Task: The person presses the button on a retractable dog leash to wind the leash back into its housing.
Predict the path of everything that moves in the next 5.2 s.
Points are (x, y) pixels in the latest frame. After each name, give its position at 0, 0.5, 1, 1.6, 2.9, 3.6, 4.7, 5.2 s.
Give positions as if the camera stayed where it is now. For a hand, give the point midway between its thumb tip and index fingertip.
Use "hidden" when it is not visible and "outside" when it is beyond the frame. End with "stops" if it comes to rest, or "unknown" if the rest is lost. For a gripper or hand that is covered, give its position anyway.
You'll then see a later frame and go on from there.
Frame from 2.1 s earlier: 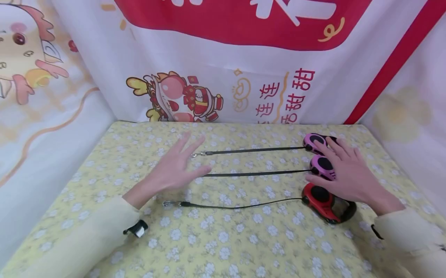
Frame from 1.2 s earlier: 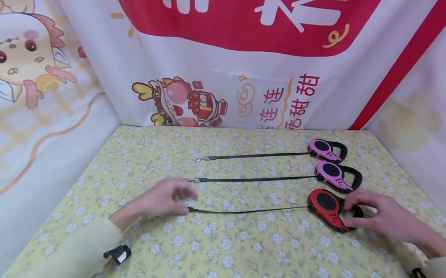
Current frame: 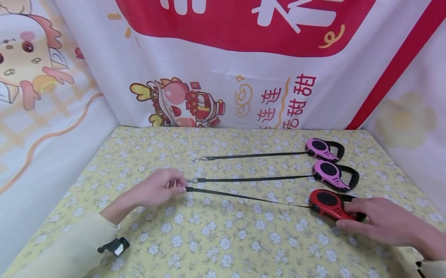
red retractable dog leash: (331, 205) (335, 174) (335, 154) (332, 155) (334, 146) (332, 147) (329, 146) (327, 147)
left hand: (183, 190) (187, 170) (190, 146) (190, 149) (190, 142) (192, 143) (196, 152) (198, 151)
right hand: (337, 220) (339, 191) (335, 172) (336, 168) (341, 159) (337, 157) (337, 159) (333, 158)

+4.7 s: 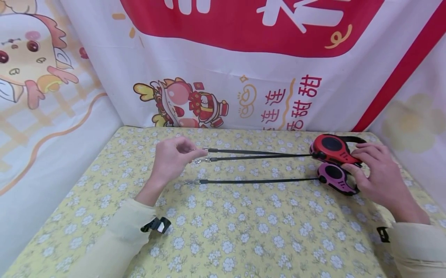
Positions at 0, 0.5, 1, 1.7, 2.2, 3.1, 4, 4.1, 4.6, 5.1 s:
red retractable dog leash: (335, 149) (333, 149) (329, 150) (321, 151) (316, 152) (303, 153) (283, 161) stops
left hand: (199, 153) (201, 152) (203, 152) (207, 153) (209, 153) (217, 158) (229, 168) (230, 168) (232, 171) (233, 171)
right hand: (343, 162) (339, 161) (335, 162) (328, 165) (322, 166) (308, 167) (292, 176) stops

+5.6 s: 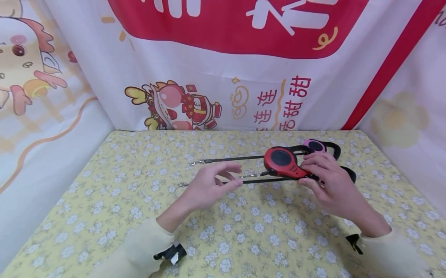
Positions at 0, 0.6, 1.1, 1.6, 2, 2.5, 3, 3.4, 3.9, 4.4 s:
red retractable dog leash: (286, 163) (320, 179) (329, 201) (331, 209) stops
left hand: (239, 175) (258, 180) (266, 188) (271, 196) (259, 195) (223, 179) (204, 180) (200, 183) (199, 182) (197, 166)
right hand: (294, 177) (328, 195) (339, 216) (337, 226) (340, 214) (341, 181) (334, 182) (334, 185) stops

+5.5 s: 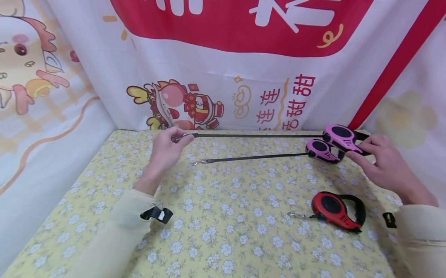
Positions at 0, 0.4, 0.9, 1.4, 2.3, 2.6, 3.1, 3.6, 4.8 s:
right hand: (344, 155) (346, 153) (353, 154) (357, 154) (355, 153) stops

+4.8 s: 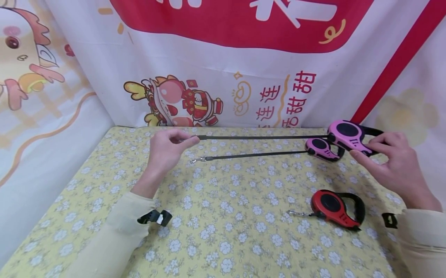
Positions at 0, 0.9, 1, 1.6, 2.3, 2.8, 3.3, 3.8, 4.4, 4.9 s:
pink retractable dog leash: (351, 137) (348, 136) (347, 136) (344, 138) (341, 139) (340, 139) (338, 139) (335, 139) (332, 140) (329, 141)
left hand: (193, 138) (196, 138) (196, 139) (198, 141) (201, 142) (202, 143) (203, 143) (203, 143) stops
right hand: (353, 151) (350, 154) (349, 154) (346, 155) (344, 156) (342, 156) (340, 156) (339, 157) (336, 157) (333, 158)

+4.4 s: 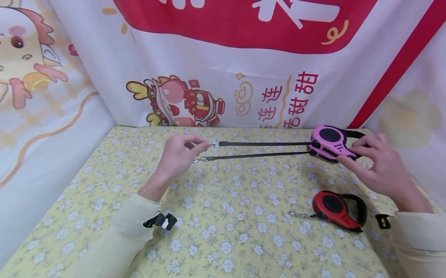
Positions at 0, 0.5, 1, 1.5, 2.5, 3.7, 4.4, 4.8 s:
pink retractable dog leash: (334, 141) (331, 142) (328, 143) (325, 144) (319, 146) (312, 147) (308, 148) (306, 148)
left hand: (206, 144) (207, 145) (208, 147) (209, 147) (210, 147) (212, 149) (216, 150) (217, 151)
right hand: (338, 158) (335, 159) (332, 160) (329, 161) (323, 161) (316, 164) (312, 165) (311, 165)

